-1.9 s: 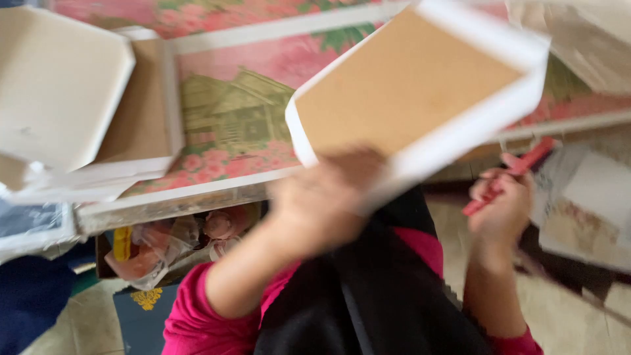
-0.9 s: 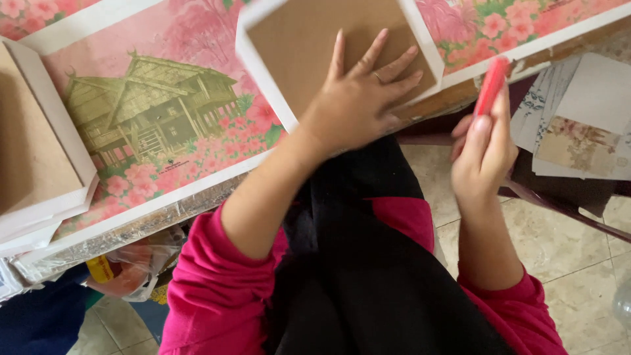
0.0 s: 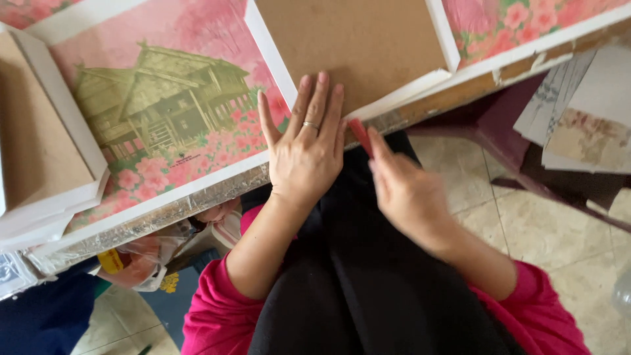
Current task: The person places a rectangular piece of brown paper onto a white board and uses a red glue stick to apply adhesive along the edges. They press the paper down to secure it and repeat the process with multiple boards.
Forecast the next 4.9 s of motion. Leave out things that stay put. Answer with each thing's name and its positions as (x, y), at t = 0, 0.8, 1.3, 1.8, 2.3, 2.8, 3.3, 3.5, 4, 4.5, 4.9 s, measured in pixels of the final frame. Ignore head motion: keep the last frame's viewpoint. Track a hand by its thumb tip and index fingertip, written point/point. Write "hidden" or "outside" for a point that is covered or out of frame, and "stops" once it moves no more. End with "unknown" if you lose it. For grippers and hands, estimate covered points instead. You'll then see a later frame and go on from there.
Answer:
red stick tool: (362, 136) (418, 82) (455, 146) (525, 114) (439, 189) (439, 96) (461, 66) (382, 118) (462, 69) (483, 70) (368, 15)
brown board with white paper cover: (350, 35) (354, 47) (210, 8) (410, 111) (380, 62) (373, 26) (374, 36) (368, 35) (368, 29) (374, 34) (385, 95)
left hand: (346, 121)/(340, 88) (350, 126)/(339, 90) (229, 2)/outside (447, 150)/(476, 135) (464, 122)/(447, 91) (411, 90)/(442, 68) (361, 113)/(358, 74) (351, 107)/(353, 75) (332, 117)/(337, 83) (355, 16)/outside (351, 85)/(339, 51)
right hand: (384, 159)/(383, 127) (411, 120)/(412, 87) (452, 166)/(442, 158) (465, 125)/(528, 98) (431, 190)/(472, 184) (442, 130)/(450, 97) (455, 102)/(464, 66) (403, 137)/(404, 105) (450, 110)/(454, 76) (485, 92)/(496, 63) (377, 48)/(381, 15)

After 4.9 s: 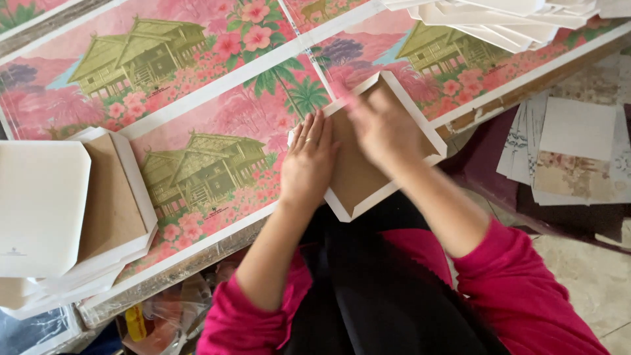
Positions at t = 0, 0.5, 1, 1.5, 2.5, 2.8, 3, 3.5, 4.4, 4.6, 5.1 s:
red stick tool: (345, 96) (414, 63) (475, 126) (516, 81) (447, 115) (449, 150) (480, 152) (394, 182) (444, 144) (433, 142) (414, 147)
brown board with white paper cover: (367, 146) (368, 145) (259, 82) (402, 55) hidden hidden hidden hidden hidden hidden hidden
brown board with white paper cover: (39, 207) (39, 207) (39, 207) (39, 207) outside (287, 121) (326, 129) (333, 146) (339, 125) (344, 120) (342, 109)
left hand: (341, 142)/(329, 120) (338, 180)/(352, 159) (198, 170)/(182, 154) (246, 187)/(237, 166) outside (172, 108)/(155, 111) (314, 128)/(307, 97) (348, 204)/(350, 200) (371, 167)/(363, 157) (387, 159)/(383, 129) (378, 149)/(381, 121)
right hand: (355, 115)/(354, 95) (417, 83)/(417, 71) (453, 135)/(452, 127) (458, 104)/(463, 105) (425, 116)/(428, 112) (443, 157)/(437, 141) (466, 160)/(468, 145) (397, 176)/(395, 164) (412, 140)/(418, 141) (410, 139)/(417, 135) (414, 168)/(412, 145)

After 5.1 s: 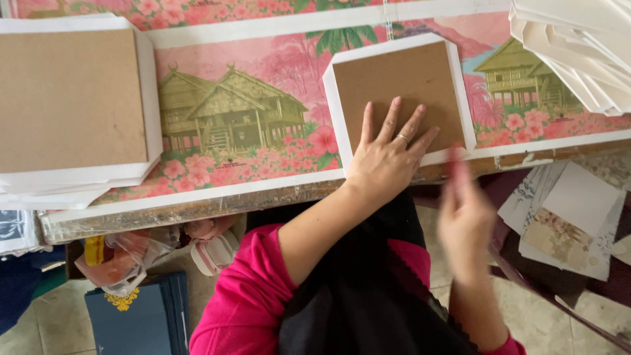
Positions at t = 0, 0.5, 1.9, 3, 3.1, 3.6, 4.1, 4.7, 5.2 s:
red stick tool: (456, 170) (427, 171) (471, 201) (477, 165) (431, 168) (461, 151) (378, 178) (447, 156) (467, 135)
left hand: (419, 159)/(434, 131) (386, 169)/(388, 142) (375, 163)/(363, 128) (424, 155)/(447, 124) (422, 155)/(446, 125) (385, 167)/(386, 133) (363, 156)/(383, 132) (395, 83)/(389, 48) (394, 93)/(390, 53)
right hand: (446, 190)/(455, 167) (424, 192)/(432, 167) (447, 212)/(452, 201) (472, 189)/(497, 163) (440, 188)/(453, 160) (446, 178)/(453, 155) (391, 200)/(395, 174) (446, 175)/(456, 152) (462, 156)/(473, 139)

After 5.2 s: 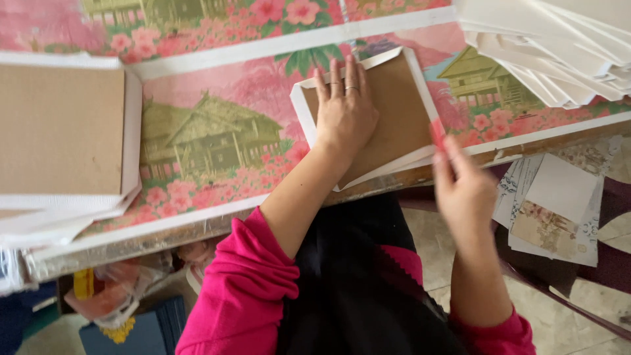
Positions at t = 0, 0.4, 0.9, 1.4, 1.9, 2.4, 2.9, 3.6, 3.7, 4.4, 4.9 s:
red stick tool: (439, 136) (403, 74) (392, 66) (386, 52) (452, 86) (419, 156) (394, 166) (400, 96) (367, 86) (300, 246) (444, 214)
brown board with white paper cover: (367, 118) (369, 127) (364, 128) (358, 124) (370, 125) (366, 107) (365, 109) (360, 141) (365, 146) (366, 150) (331, 70)
left hand: (368, 102)/(360, 64) (361, 117)/(354, 82) (332, 137)/(321, 100) (324, 136)/(311, 84) (420, 192)/(415, 137) (397, 155)/(419, 125) (361, 180)/(390, 129) (322, 122)/(312, 87) (310, 121)/(313, 92) (313, 151)/(322, 139) (248, 144)/(243, 126)
right hand: (437, 156)/(445, 139) (396, 91)/(398, 75) (387, 91)/(387, 68) (385, 76)/(380, 55) (456, 102)/(464, 83) (417, 174)/(423, 148) (406, 178)/(407, 149) (396, 123)/(398, 105) (369, 112)/(365, 95) (324, 245)/(315, 235) (421, 218)/(419, 208)

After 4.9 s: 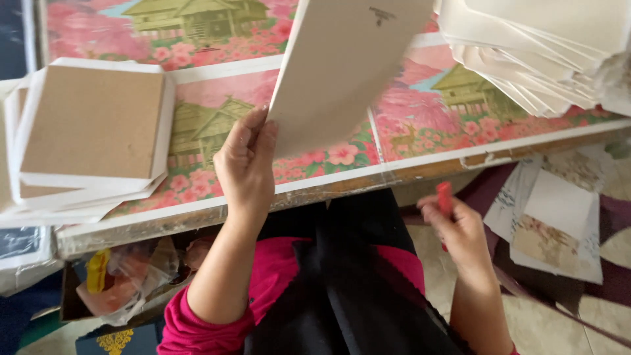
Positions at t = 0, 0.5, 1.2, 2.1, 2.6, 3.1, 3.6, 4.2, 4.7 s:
red stick tool: (445, 204) (470, 186) (503, 114) (456, 152) (478, 181) (433, 202) (460, 163) (437, 155) (404, 165)
brown board with white paper cover: (345, 69) (373, 162) hidden hidden hidden hidden hidden hidden hidden
brown board with white paper cover: (94, 122) (94, 122) (94, 122) (112, 101) (374, 137) (384, 145) (380, 125) (376, 123) (381, 114)
left hand: (274, 130)/(271, 115) (314, 169)/(320, 163) (240, 168)/(240, 152) outside/(0, 141) (349, 200)/(350, 193) (389, 194)/(384, 195) (405, 167)/(397, 163) (397, 153)/(404, 132) (364, 160)/(367, 139)
right hand: (424, 209)/(422, 201) (435, 174)/(444, 154) (491, 94)/(479, 102) (446, 139)/(443, 136) (449, 178)/(457, 172) (418, 197)/(424, 185) (435, 158)/(449, 151) (432, 169)/(439, 147) (400, 186)/(402, 163)

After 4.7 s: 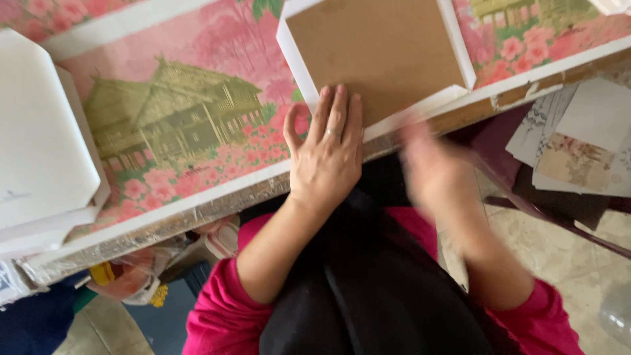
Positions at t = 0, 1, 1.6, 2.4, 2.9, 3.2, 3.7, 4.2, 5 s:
red stick tool: (409, 126) (431, 166) (542, 87) (437, 117) (391, 174) (370, 200) (516, 154) outside (502, 57)
brown board with white paper cover: (375, 47) (357, 114) (357, 80) (348, 67) (353, 67) (337, 98) (399, 124) outside hidden
left hand: (355, 130)/(357, 99) (383, 176)/(394, 148) (409, 150)/(436, 82) (344, 146)/(334, 113) (370, 121)/(364, 107) (335, 165)/(351, 147) (280, 134)/(289, 127) (284, 138)/(293, 120) (330, 179)/(338, 174)
right hand: (405, 154)/(407, 125) (411, 157)/(415, 141) (512, 114)/(540, 90) (427, 141)/(433, 106) (336, 196)/(331, 192) (364, 218)/(369, 199) (494, 163)/(471, 155) outside (467, 71)/(470, 66)

